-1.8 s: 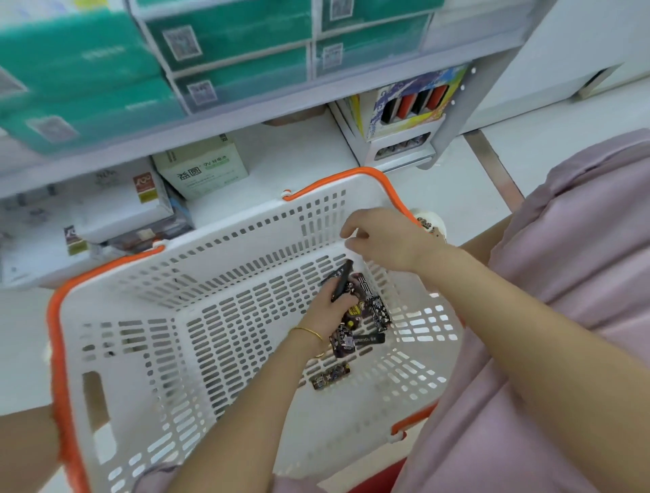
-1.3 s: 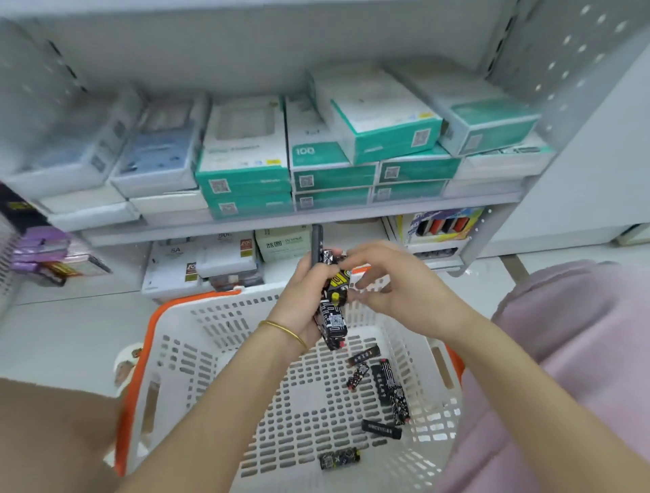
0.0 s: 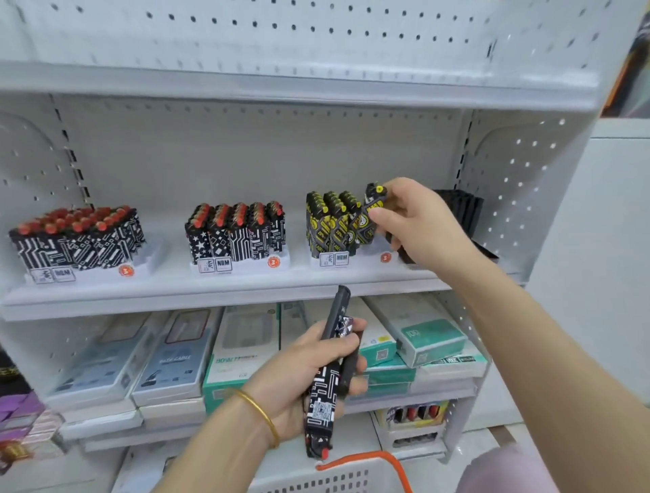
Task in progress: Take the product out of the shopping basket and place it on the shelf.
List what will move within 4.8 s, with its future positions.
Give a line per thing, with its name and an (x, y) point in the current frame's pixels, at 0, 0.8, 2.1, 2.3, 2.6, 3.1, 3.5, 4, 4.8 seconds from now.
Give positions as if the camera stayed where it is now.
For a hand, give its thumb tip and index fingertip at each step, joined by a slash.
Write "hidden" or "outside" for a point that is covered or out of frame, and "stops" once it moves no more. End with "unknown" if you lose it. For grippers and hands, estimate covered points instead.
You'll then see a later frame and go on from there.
yellow and black lighter: (368, 210) (357, 224) (356, 231) stops
black lighter with white text: (336, 313) (345, 306) (346, 291) (376, 293) (450, 278) (467, 262) (486, 214) (466, 221) hidden
black lighter with white text: (349, 364) (359, 352) (362, 339) (391, 342) (450, 338) (462, 324) (458, 323) (455, 308) (463, 296)
black and white maze-pattern lighter: (324, 394) (327, 392) (325, 379) (350, 382) (417, 371) (441, 351) (437, 353) (431, 353) (433, 341)
black lighter with white diamonds: (318, 441) (328, 430) (324, 422) (344, 421) (408, 407) (420, 374) (417, 372) (411, 372) hidden
left hand: (362, 340)/(370, 321) (371, 333)/(383, 314) (380, 319)/(388, 299) (404, 323)/(419, 304) (467, 323)/(475, 309) (476, 301)/(478, 292) (469, 304)/(479, 289) (461, 311)/(465, 276) (470, 297)/(477, 281)
right hand: (372, 208)/(370, 205) (366, 207)/(355, 195) (381, 221)/(358, 181) (384, 268)/(373, 266) (464, 250)/(465, 246) (475, 250)/(475, 226) (493, 209)/(498, 180) (464, 209)/(449, 192) (467, 264)/(459, 254)

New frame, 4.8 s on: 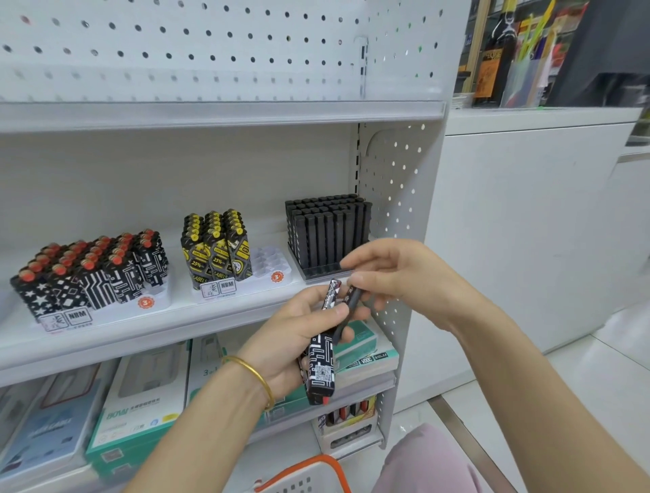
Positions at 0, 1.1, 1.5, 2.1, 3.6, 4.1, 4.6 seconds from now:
black lighter with white text: (347, 310) (360, 254) (362, 232) (359, 230) hidden hidden hidden
black lighter with white diamonds: hidden hidden (328, 293) (328, 293) (239, 347) (136, 275) (141, 264)
black and white maze-pattern lighter: (321, 362) (321, 340) (321, 351) (321, 353) (207, 422) (123, 427) (137, 405)
black lighter with white diamonds: hidden (326, 375) (323, 386) (323, 389) hidden (99, 465) (116, 441)
left hand: (353, 312)/(361, 292) (351, 292)/(354, 285) (351, 307)/(359, 293) (352, 308)/(361, 293) (242, 359)/(242, 345) (131, 365)/(137, 365) (127, 354)/(140, 350)
right hand: (350, 277)/(342, 268) (374, 236)/(368, 214) (364, 214)/(363, 195) (367, 228)/(350, 200) (240, 337)/(219, 298) (130, 267)/(112, 241) (136, 245)/(124, 234)

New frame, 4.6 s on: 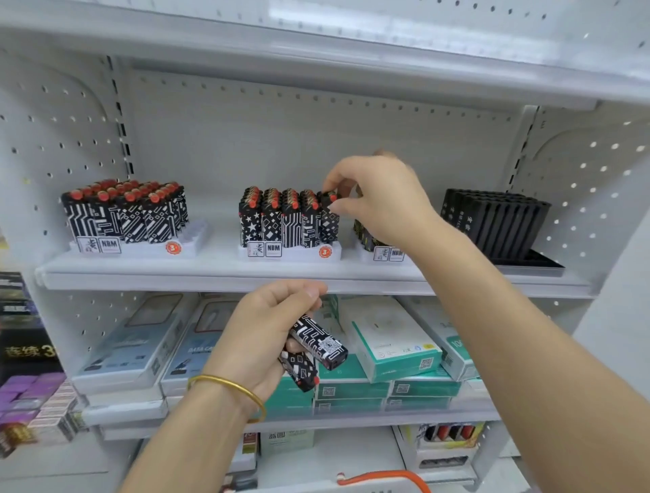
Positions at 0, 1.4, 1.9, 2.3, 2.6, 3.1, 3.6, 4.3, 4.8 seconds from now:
black and white maze-pattern lighter: (319, 341) (323, 341) (343, 318) (343, 216) (332, 218) (332, 218) (331, 224) (321, 229) hidden
black lighter with white diamonds: (300, 368) (310, 375) (306, 377) (307, 372) (305, 365) (307, 354) (309, 354) (235, 308) (163, 198)
left hand: (314, 291)/(328, 290) (309, 286)/(318, 289) (327, 298)/(333, 294) (316, 296)/(325, 289) (304, 290)/(316, 284) (301, 283)/(313, 277) (302, 282)/(313, 276) (198, 260)/(215, 251) (142, 221)/(154, 205)
right hand: (331, 196)/(323, 185) (315, 371)/(319, 329) (341, 311)/(323, 280) (347, 217)/(339, 194) (335, 199)/(321, 184) (357, 197)/(332, 188) (335, 201)/(332, 191) (253, 304)/(254, 299) (183, 186)/(165, 175)

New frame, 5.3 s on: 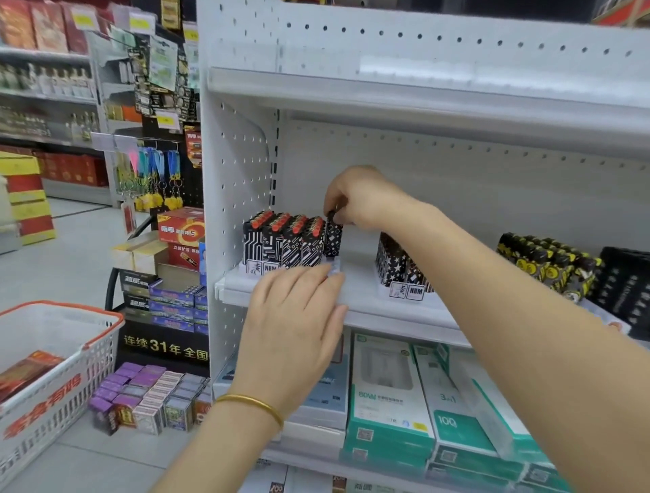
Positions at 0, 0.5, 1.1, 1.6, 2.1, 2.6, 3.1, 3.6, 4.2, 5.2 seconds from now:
left hand: (339, 302)/(337, 281) (350, 314)/(365, 287) outside outside outside outside outside outside outside outside
right hand: (333, 214)/(323, 205) (375, 222)/(353, 194) outside outside outside unknown

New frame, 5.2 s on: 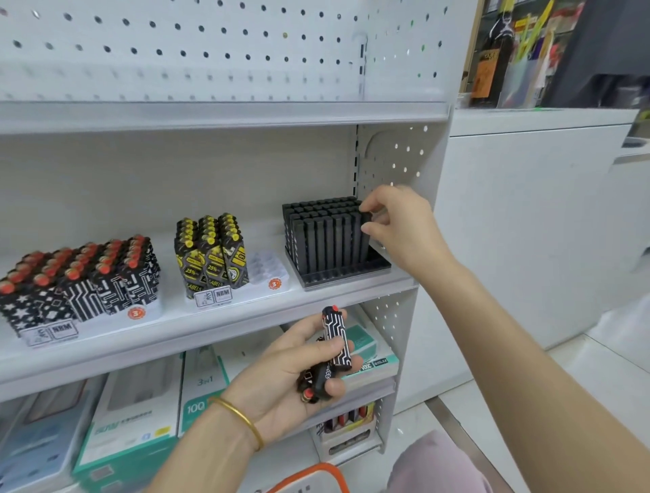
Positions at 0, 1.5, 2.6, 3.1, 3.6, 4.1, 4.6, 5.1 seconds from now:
black and white striped lighter: (337, 337) outside outside stops
black lighter with white text: (322, 377) outside outside outside outside (320, 265) (373, 232) (374, 233)
black lighter with white diamonds: (307, 385) outside outside outside outside (238, 380) (300, 363) (303, 354)
left hand: (350, 353)/(359, 318) outside/(2, 366) outside outside outside (264, 334)/(279, 318) (327, 340)/(338, 316) (316, 344)/(336, 311)
right hand: (369, 222)/(360, 207) outside outside outside outside (340, 234)/(338, 227) (383, 206)/(381, 202) (385, 217)/(375, 207)

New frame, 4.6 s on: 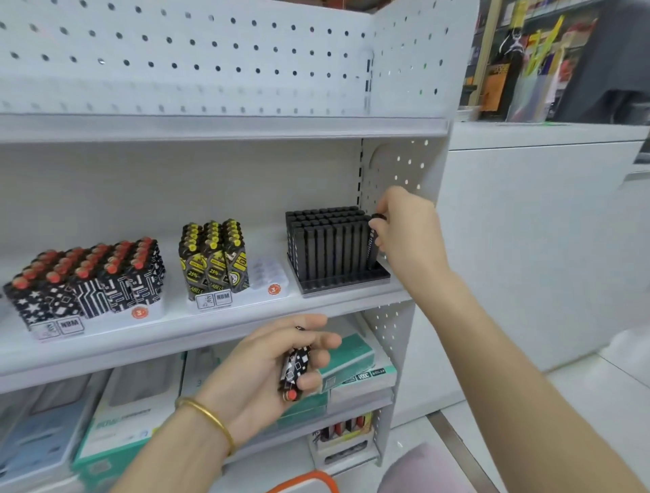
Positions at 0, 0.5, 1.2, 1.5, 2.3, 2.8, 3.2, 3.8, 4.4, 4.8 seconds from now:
black lighter with white diamonds: (295, 368) (298, 359) (217, 375) (64, 364) outside outside outside outside outside hidden
left hand: (320, 346)/(334, 324) (310, 350)/(332, 319) (235, 354)/(268, 303) (19, 385)/(46, 363) outside outside outside outside outside outside
right hand: (384, 216)/(382, 213) (386, 228)/(375, 218) (219, 339)/(198, 330) (80, 369)/(67, 355) outside outside outside outside outside outside

